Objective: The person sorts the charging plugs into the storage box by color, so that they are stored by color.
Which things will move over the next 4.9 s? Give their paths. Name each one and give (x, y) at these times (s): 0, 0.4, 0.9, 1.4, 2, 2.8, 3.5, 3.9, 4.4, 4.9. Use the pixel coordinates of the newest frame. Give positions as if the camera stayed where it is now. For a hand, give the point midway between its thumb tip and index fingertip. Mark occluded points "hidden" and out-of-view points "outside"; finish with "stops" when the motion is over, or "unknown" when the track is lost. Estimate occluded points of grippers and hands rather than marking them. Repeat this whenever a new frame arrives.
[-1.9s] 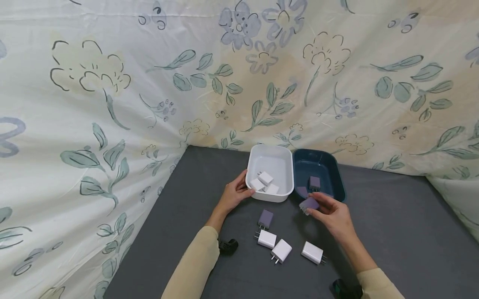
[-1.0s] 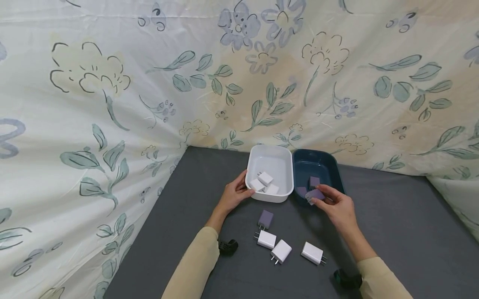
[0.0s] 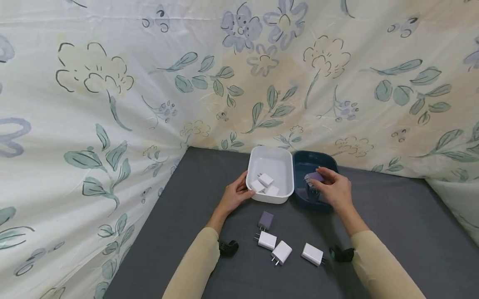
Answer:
purple charging plug: (314, 178) (320, 172) (318, 167) (313, 169) (306, 173) stops
right hand: (317, 174) (325, 166) (323, 162) (317, 164) (311, 169) (312, 171) (310, 173) (305, 180) (308, 191) (306, 203)

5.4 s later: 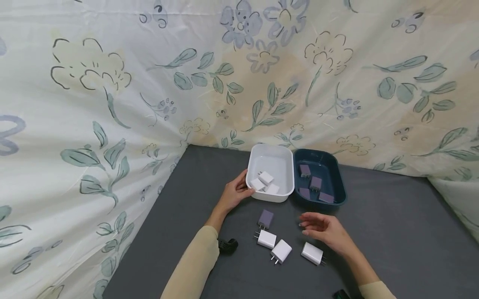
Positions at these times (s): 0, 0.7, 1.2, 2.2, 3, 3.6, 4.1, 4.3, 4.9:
white charging plug: (312, 253) (312, 253) (312, 254) (309, 252) (307, 238) (304, 227) (300, 219) (298, 215) (290, 200)
right hand: (304, 224) (312, 243) (314, 250) (312, 250) (310, 236) (308, 226) (304, 217) (301, 213) (293, 199)

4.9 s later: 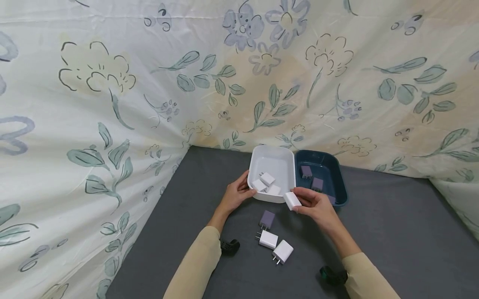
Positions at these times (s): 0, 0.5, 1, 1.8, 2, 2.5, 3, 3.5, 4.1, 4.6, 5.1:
white charging plug: (292, 200) (287, 188) (286, 179) (289, 169) (288, 169) (272, 165) stops
right hand: (295, 199) (291, 187) (287, 177) (292, 168) (291, 168) (291, 166) (288, 172) (284, 181) (282, 193) (279, 205) (273, 212)

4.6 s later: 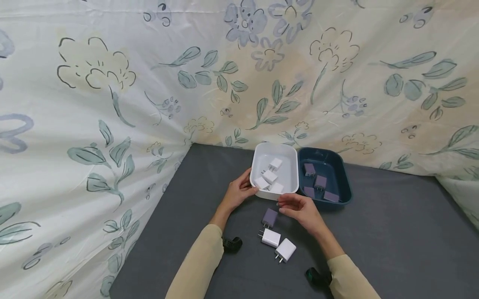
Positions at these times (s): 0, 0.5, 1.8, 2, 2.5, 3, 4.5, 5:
purple charging plug: (270, 217) (270, 217) (269, 217) (270, 217) (272, 216) (276, 211) (298, 187) (307, 174)
right hand: (282, 204) (276, 211) (273, 218) (274, 217) (276, 216) (281, 211) (303, 187) (313, 173)

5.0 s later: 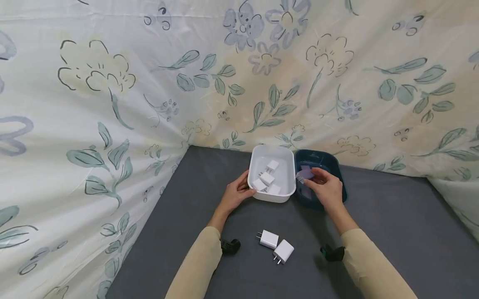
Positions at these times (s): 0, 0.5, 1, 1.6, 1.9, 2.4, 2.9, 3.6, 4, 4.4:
purple charging plug: (305, 175) (317, 173) (329, 173) (326, 181) stops
right hand: (310, 174) (323, 171) (336, 171) (344, 170) (342, 172) (333, 171) (323, 175) (303, 188) (289, 198) (281, 208)

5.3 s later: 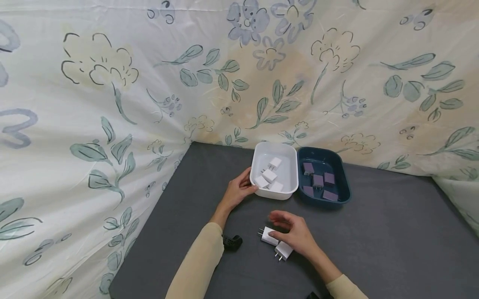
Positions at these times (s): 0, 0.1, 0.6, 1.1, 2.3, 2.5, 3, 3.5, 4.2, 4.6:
white charging plug: (269, 236) (269, 236) (271, 235) (271, 236) (282, 210) (283, 205) (284, 194) (286, 185) (289, 175) (291, 171)
right hand: (271, 225) (270, 227) (269, 233) (269, 235) (283, 206) (283, 203) (286, 192) (288, 183) (291, 173) (293, 169)

